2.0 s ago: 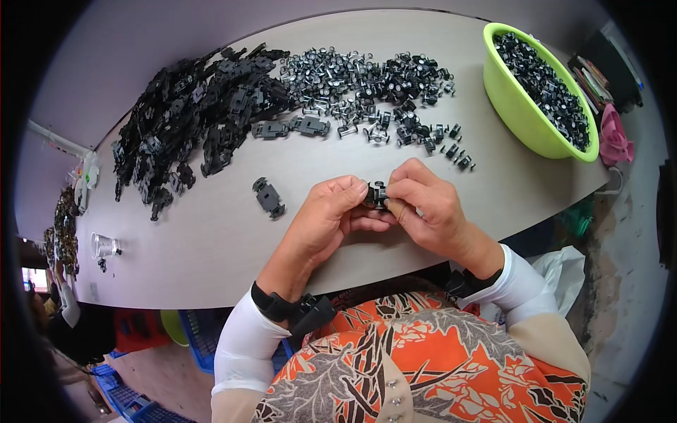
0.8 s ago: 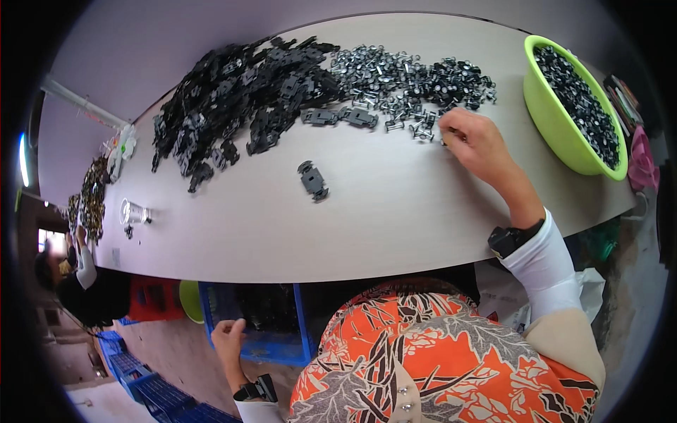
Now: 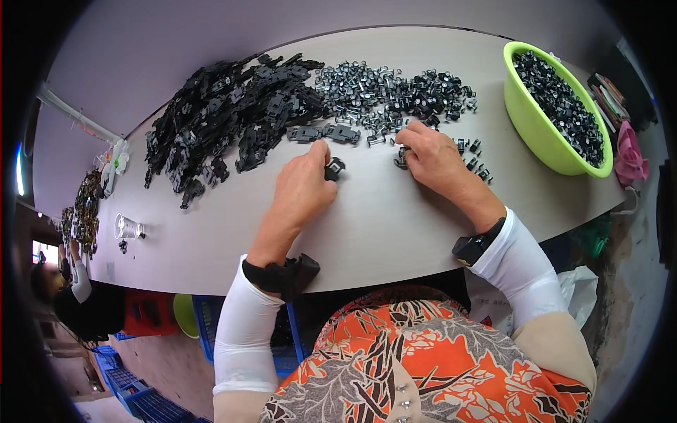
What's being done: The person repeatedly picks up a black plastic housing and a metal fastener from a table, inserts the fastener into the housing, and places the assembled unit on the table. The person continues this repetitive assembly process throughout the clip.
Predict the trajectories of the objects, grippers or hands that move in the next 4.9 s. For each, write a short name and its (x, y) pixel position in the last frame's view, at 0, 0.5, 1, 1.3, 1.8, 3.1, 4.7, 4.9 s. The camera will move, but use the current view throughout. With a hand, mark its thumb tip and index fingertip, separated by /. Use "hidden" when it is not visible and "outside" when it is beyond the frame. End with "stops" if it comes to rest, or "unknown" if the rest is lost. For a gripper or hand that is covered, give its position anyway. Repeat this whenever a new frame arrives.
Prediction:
black plastic housing: (333, 169) (353, 168) (366, 175) (373, 180) (378, 186) (387, 204) (387, 201) (384, 208)
metal axle fastener: (402, 158) (405, 160) (415, 163) (420, 166) (422, 167) (397, 205) hidden hidden
left hand: (328, 185)/(320, 161) (349, 157)/(358, 163) (370, 175)/(370, 176) (377, 183)/(376, 182) (381, 187)/(377, 184) (388, 187)/(387, 195) (385, 185)/(387, 197) (380, 195)/(375, 205)
right hand: (409, 153)/(400, 142) (415, 156)/(404, 147) (412, 179)/(417, 155) (418, 179)/(416, 153) (429, 177)/(415, 149) (437, 180)/(440, 168) (404, 208)/(400, 205) (390, 213)/(385, 203)

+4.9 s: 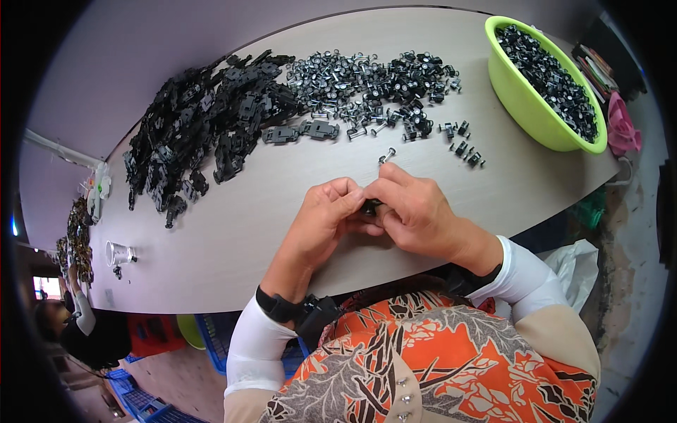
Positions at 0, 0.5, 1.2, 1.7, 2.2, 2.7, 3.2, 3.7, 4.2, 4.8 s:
black plastic housing: (369, 207) (272, 309) hidden hidden hidden hidden hidden hidden hidden hidden
black plastic housing: (318, 130) (318, 130) (318, 130) (305, 148) (343, 177) (352, 183) (352, 182) (362, 200) (367, 202) (368, 198)
metal axle fastener: (387, 157) (387, 157) (401, 158) hidden hidden hidden hidden (367, 204) (374, 202) (380, 192)
left hand: (363, 192)/(359, 204) (271, 308)/(258, 311) (286, 175)/(283, 165) (315, 158)/(312, 141) (342, 175)/(341, 169) (351, 176)/(351, 177) (354, 177)/(355, 180) (362, 175)/(372, 187) stops
right hand: (376, 211)/(370, 201) (402, 171)/(396, 159) (410, 164)/(404, 153) (412, 165)/(411, 161) (426, 192)/(423, 182) (393, 212)/(388, 204) (398, 194)/(395, 185) (381, 208)/(358, 175) (379, 209)/(379, 170) (467, 152)/(463, 142)

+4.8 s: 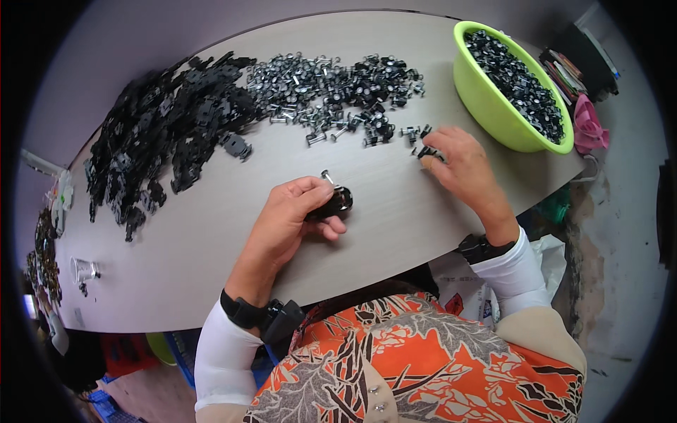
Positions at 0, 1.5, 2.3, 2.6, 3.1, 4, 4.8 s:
black plastic housing: (331, 204) (332, 197) (230, 334) hidden hidden hidden hidden
black plastic housing: (236, 146) (236, 146) (236, 146) (236, 146) (257, 155) (302, 173) (319, 194)
metal axle fastener: (328, 178) (328, 178) (330, 188) (331, 192) (336, 188) (339, 164) (332, 197)
black gearbox fastener with axle: (427, 153) (441, 181) stops
left hand: (326, 181)/(336, 194) (324, 187)/(328, 195) (229, 333)/(213, 339) (212, 356)/(209, 364) (257, 141)/(242, 133) (305, 167)/(306, 166) (311, 169)/(317, 183)
right hand: (432, 155)/(428, 146) (354, 200)/(346, 199) (343, 188)/(327, 180) (341, 193)/(332, 189) (340, 193)/(333, 186) (346, 176)/(335, 153) (339, 206)/(330, 189)

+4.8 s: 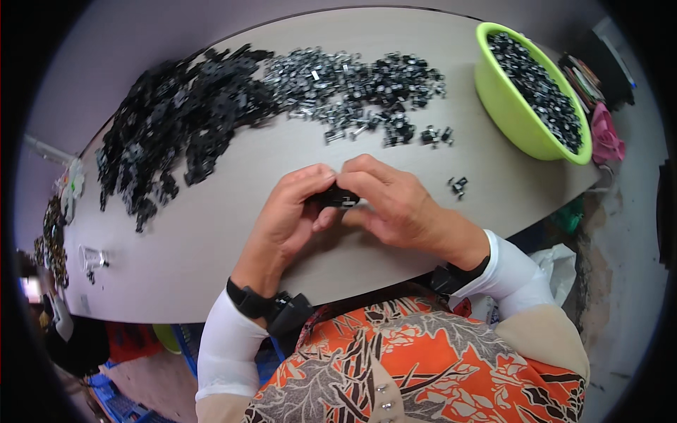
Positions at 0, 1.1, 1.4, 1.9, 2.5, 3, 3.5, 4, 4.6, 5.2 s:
black plastic housing: (336, 197) (354, 195) (353, 194) (339, 188) (345, 191) (295, 242) hidden hidden hidden hidden
black plastic housing: hidden hidden hidden hidden hidden hidden hidden hidden (270, 164) (317, 166)
bunch of black plastic housings: hidden hidden hidden hidden hidden hidden (206, 154) (201, 151) (264, 139) (264, 139)
metal axle fastener: (349, 199) (368, 193) hidden hidden hidden hidden hidden hidden hidden hidden
black gearbox fastener with axle: (458, 187) (413, 185) (409, 187) (347, 188) (349, 189) (309, 242) hidden hidden hidden hidden
left hand: (328, 169)/(334, 183) (340, 174)/(352, 182) (336, 169)/(353, 181) (331, 171)/(341, 182) (340, 182)/(342, 195) (291, 244)/(268, 248) (211, 351)/(212, 363) (203, 165)/(186, 156) (264, 174)/(270, 151) (317, 158)/(310, 152)
right hand: (355, 208)/(347, 191) (436, 191)/(430, 186) (421, 186)/(418, 185) (366, 196)/(360, 195) (367, 193)/(358, 191) (365, 186)/(353, 177) (356, 138)/(350, 136) (359, 181)/(356, 172) (362, 187)/(357, 177) (359, 192)/(349, 166)

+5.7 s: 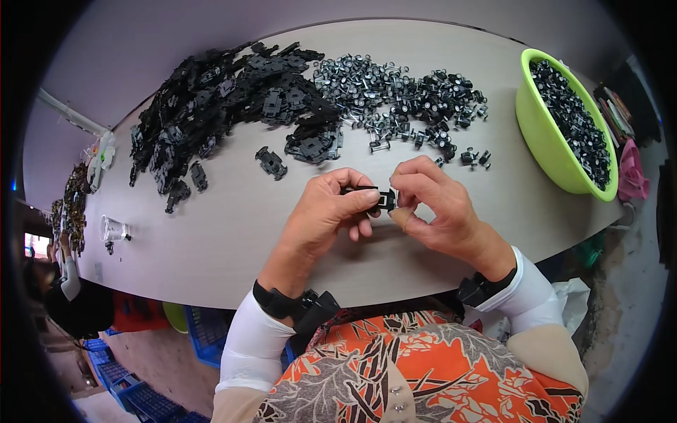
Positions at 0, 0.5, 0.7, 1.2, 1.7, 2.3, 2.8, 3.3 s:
black plastic housing: (372, 199) (383, 204) (377, 204) (385, 210) (381, 204) (389, 202) (343, 234) (218, 339)
left hand: (373, 194)/(370, 192) (380, 188)/(385, 193) (376, 187)/(382, 196) (384, 197)/(387, 199) (368, 179)/(391, 195) (380, 190)/(378, 205) (359, 239)/(348, 237) (217, 337)/(213, 344)
right hand: (400, 206)/(393, 183) (398, 212)/(388, 189) (401, 214)/(390, 197) (442, 189)/(428, 174) (411, 214)/(403, 208) (403, 216)/(409, 213) (368, 264)/(358, 246) (374, 146)/(384, 139)

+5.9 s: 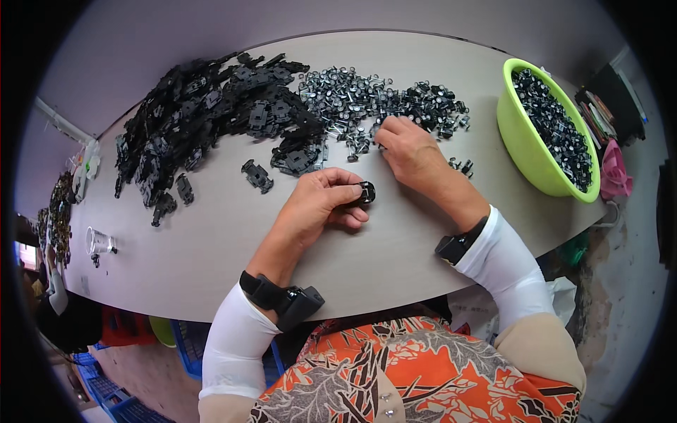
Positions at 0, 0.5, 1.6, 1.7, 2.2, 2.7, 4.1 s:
black plastic housing: (357, 195) (356, 196) (359, 202) (359, 204) (274, 292) (221, 347) hidden
black gearbox fastener with axle: hidden (394, 205) (364, 200) (364, 202) hidden hidden hidden
left hand: (360, 188)/(361, 185) (351, 184)/(357, 183) (352, 184)/(360, 197) (353, 187)/(358, 201) (353, 214)/(341, 219) (217, 343)/(211, 353) (330, 158)/(330, 147)
right hand: (389, 149)/(382, 142) (399, 203)/(392, 199) (377, 204)/(370, 201) (378, 208)/(372, 206) (363, 231)/(339, 215) (397, 164)/(398, 157) (397, 203)/(400, 191)

